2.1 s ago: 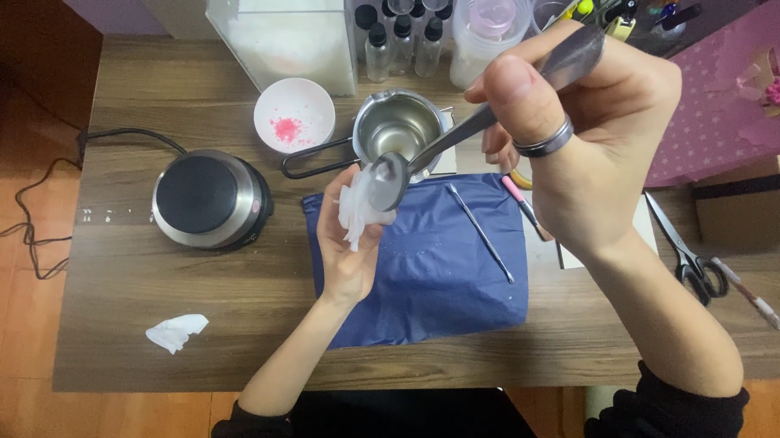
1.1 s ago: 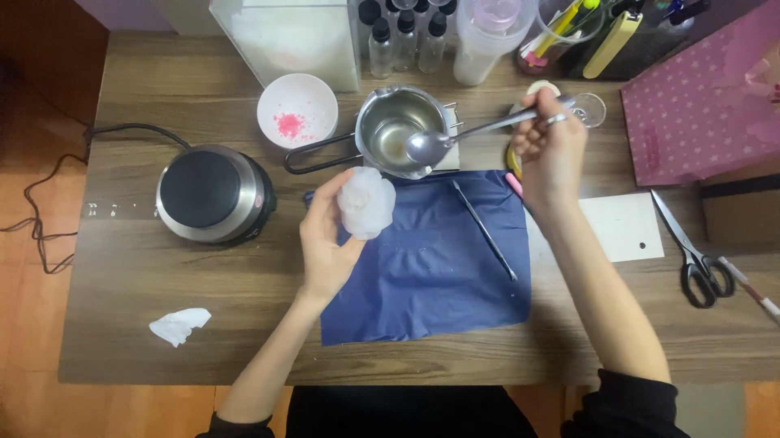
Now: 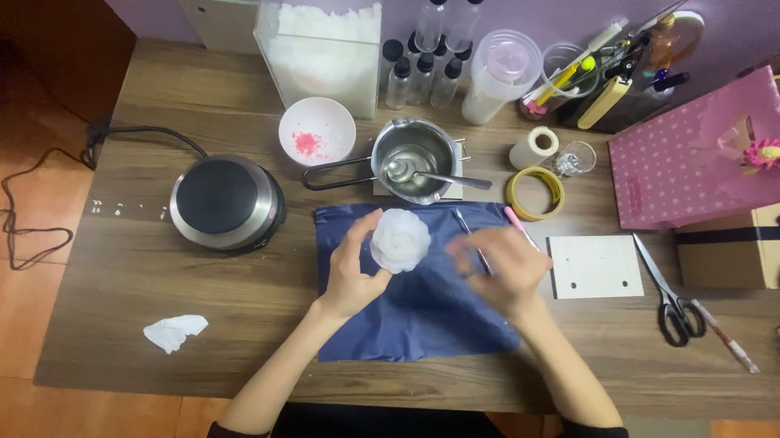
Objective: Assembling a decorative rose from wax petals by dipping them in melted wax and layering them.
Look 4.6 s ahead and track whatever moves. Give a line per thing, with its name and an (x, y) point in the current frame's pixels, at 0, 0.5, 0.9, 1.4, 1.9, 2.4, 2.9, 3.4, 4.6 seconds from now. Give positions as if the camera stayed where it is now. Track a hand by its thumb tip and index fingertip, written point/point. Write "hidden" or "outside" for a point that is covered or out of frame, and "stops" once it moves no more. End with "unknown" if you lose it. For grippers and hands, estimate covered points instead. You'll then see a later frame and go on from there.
white wax rose: (400, 241) (401, 240) (400, 243) (407, 245) (406, 252) (408, 252) (415, 219) (434, 152) (504, 244)
left hand: (390, 256)/(374, 213) (390, 251)/(385, 221) (391, 246)/(377, 228) (395, 250)/(384, 233) (400, 260)/(395, 242) (401, 258)/(398, 237) (384, 245)/(377, 212) (384, 229)/(389, 214) (428, 270)/(432, 241)
right hand: (455, 241)/(460, 238) (418, 255)/(413, 247) (422, 250)/(418, 247) (422, 243)/(425, 244) (417, 250)/(416, 253) (407, 256)/(403, 252) (439, 219)/(439, 217) (462, 146)/(463, 150) (537, 241)/(529, 243)

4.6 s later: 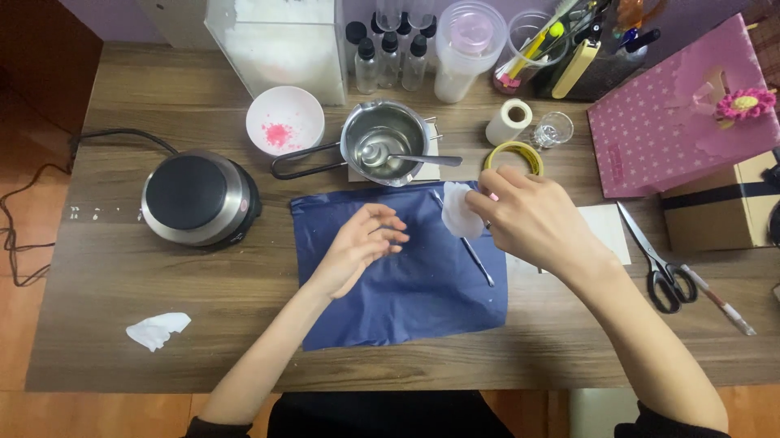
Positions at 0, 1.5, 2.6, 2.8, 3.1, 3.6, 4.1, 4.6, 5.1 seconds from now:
white wax rose: (461, 211) (427, 226) (420, 223) (421, 220) (425, 219) (429, 178) (449, 147) (482, 167) (401, 136)
metal spoon: (411, 157) (411, 157) (411, 157) (411, 157) (411, 157) (411, 157) (411, 157) (381, 147) (349, 137)
left hand: (389, 243)/(393, 214) (397, 241)/(395, 222) (383, 246)/(378, 222) (383, 243)/(379, 223) (396, 248)/(398, 244) (394, 244)/(399, 242) (422, 194)/(417, 190) (418, 124)/(413, 126) (337, 122)/(321, 128)
right hand: (493, 204)/(484, 207) (450, 217)/(451, 225) (433, 225)/(437, 223) (432, 222)/(439, 220) (436, 220)/(445, 221) (460, 184)/(458, 179) (472, 143)/(481, 152) (517, 154)/(514, 165) (422, 132)/(426, 130)

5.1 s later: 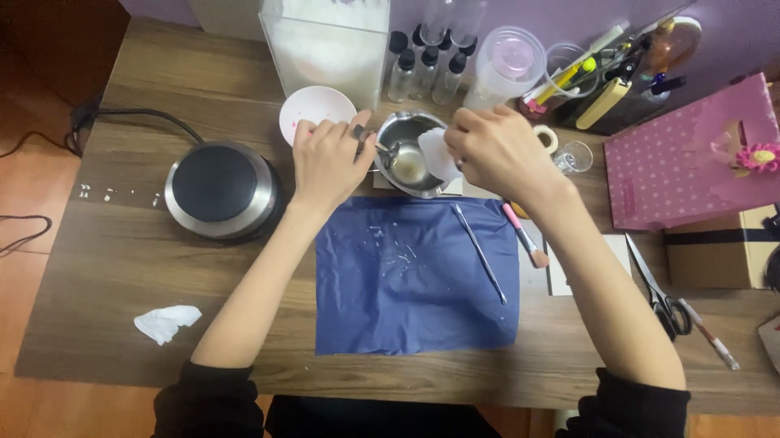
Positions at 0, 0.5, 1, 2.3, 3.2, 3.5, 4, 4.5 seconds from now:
white wax rose: (439, 155) (423, 153) (422, 160) (420, 173) stops
left hand: (381, 134)/(362, 138) (364, 143)/(368, 98) (373, 137)/(382, 94) (390, 145)/(408, 106) (391, 147)/(412, 109) (390, 147)/(412, 110) (393, 150)/(412, 113) (389, 142)/(402, 107)
right hand: (461, 152)/(465, 151) (437, 144)/(444, 146) (439, 154)/(439, 155) (441, 167)/(437, 168) (445, 177)/(432, 172) (447, 183)/(430, 170) (441, 173)/(427, 168) (434, 164)/(430, 172)

